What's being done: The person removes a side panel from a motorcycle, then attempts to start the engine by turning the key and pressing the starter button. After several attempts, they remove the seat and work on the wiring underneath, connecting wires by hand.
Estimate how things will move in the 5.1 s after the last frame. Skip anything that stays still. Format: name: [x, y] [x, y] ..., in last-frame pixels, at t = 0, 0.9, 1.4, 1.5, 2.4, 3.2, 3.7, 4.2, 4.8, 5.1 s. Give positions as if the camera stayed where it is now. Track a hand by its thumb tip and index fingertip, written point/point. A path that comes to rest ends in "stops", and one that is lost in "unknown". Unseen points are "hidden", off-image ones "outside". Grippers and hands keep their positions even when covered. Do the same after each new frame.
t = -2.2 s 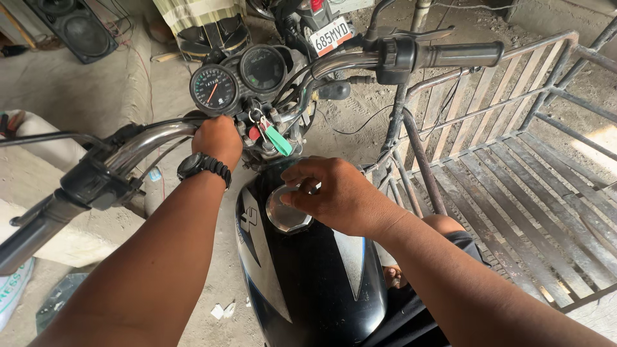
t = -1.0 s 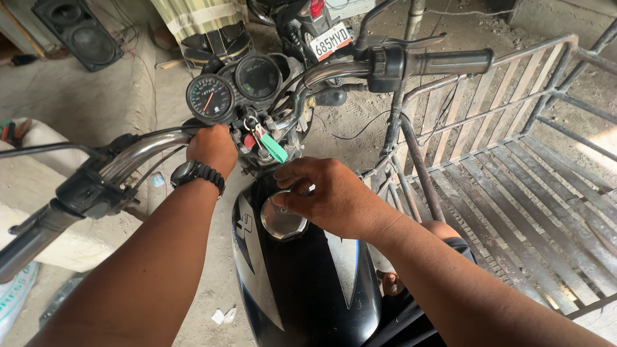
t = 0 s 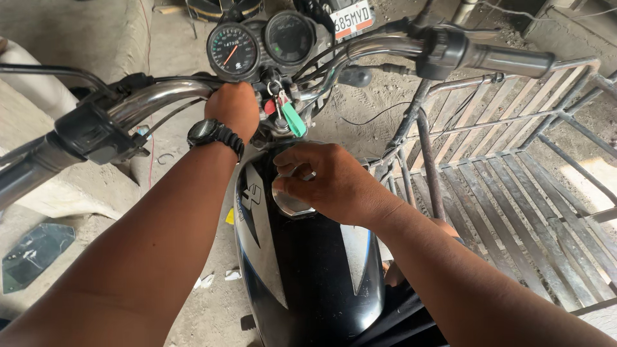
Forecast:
right hand: [277, 185]/[276, 163] [255, 177]/[255, 160] [253, 174]/[253, 156] [254, 173]/[254, 154] [301, 117]/[306, 101] [287, 113]/[291, 99] [274, 118]/[276, 102] [268, 123]/[272, 110] [275, 126]/[278, 112] [277, 126]/[282, 113]

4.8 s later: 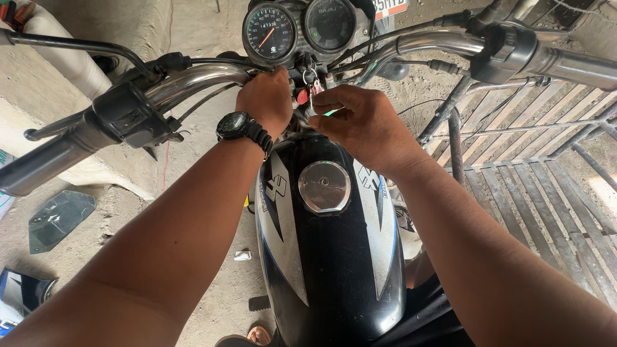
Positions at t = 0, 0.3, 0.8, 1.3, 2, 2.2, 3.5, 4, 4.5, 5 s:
right hand: [313, 121]/[316, 105] [315, 121]/[320, 106] [314, 125]/[318, 110] [312, 127]/[315, 112] [312, 129]/[314, 116] [310, 130]/[312, 116] [310, 134]/[312, 117] [321, 135]/[322, 120] stops

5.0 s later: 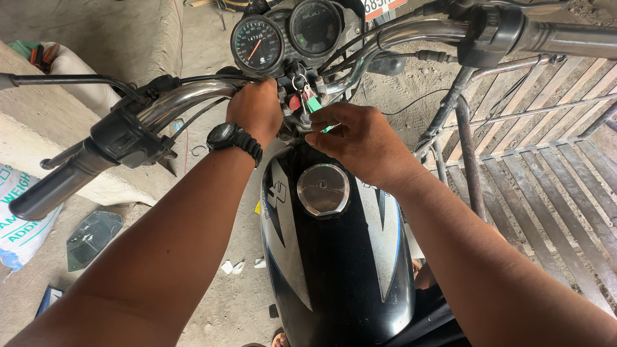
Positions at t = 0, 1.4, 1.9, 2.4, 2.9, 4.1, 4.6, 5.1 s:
left hand: [265, 103]/[269, 98] [266, 99]/[272, 98] [280, 112]/[274, 98] [280, 109]/[273, 96] [273, 97]/[268, 84] [272, 103]/[266, 81] [267, 99]/[268, 81] [278, 118]/[264, 92]
right hand: [310, 137]/[312, 121] [284, 148]/[288, 131] [278, 141]/[279, 134] [281, 129]/[284, 130] [280, 142]/[283, 145] [279, 140]/[283, 140] [294, 149]/[297, 149] [291, 74]/[307, 67]

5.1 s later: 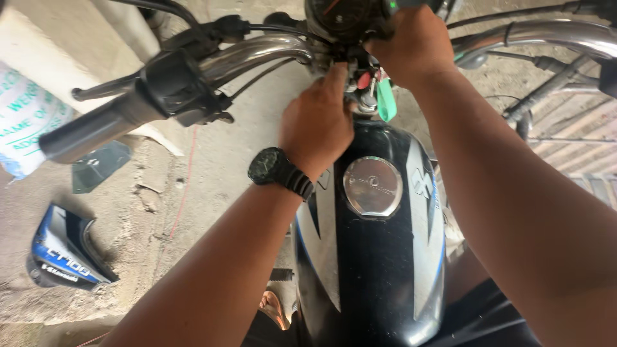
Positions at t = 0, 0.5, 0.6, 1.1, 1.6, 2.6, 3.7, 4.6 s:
left hand: [350, 101]/[343, 67] [355, 128]/[350, 109] [348, 135]/[344, 118] [187, 162]/[178, 158] [139, 132]/[100, 105] [99, 146]/[91, 98] [36, 104]/[65, 102] outside
right hand: [369, 48]/[389, 43] [369, 53]/[390, 36] [359, 89]/[376, 77] [224, 200]/[233, 179] [126, 247]/[143, 224] [70, 236]/[124, 206] outside outside

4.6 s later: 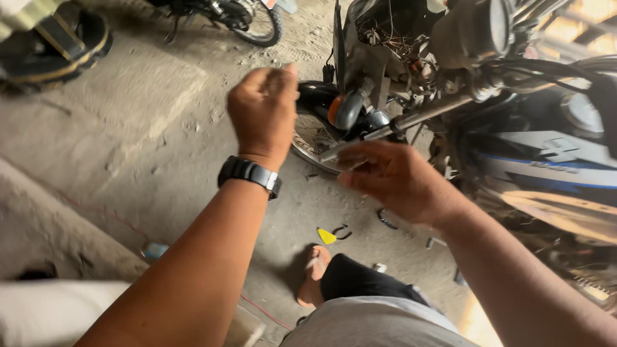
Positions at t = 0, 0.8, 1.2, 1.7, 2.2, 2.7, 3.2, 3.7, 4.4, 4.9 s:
left hand: [291, 66]/[295, 81] outside outside outside outside outside outside outside outside outside
right hand: [348, 179]/[341, 156] [281, 2]/[293, 5] outside outside outside outside outside outside outside/[420, 3] [405, 26]/[403, 35]

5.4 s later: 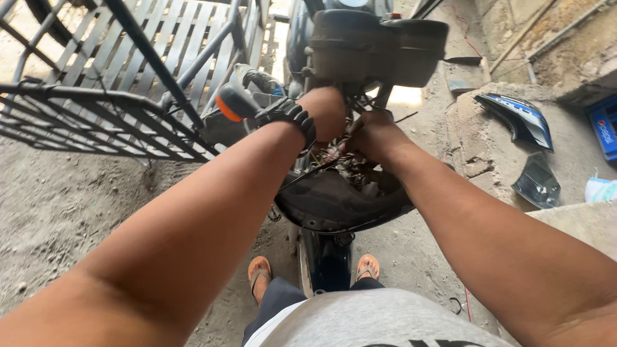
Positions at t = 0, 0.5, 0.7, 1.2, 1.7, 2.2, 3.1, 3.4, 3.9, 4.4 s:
left hand: [342, 129]/[333, 124] [336, 139]/[327, 133] [337, 140]/[328, 134] [335, 137]/[325, 130] [336, 135]/[329, 130] [336, 127]/[330, 122] [318, 125]/[317, 123] [312, 121]/[309, 120] [329, 122]/[320, 123] [331, 120]/[326, 116]
right hand: [343, 149]/[351, 140] [344, 147]/[351, 139] [348, 144]/[351, 138] [346, 146]/[348, 143] [351, 139]/[348, 135] [354, 136]/[352, 132] [339, 138]/[335, 132] [373, 125]/[365, 121] [384, 134]/[377, 128] [340, 138]/[338, 136]

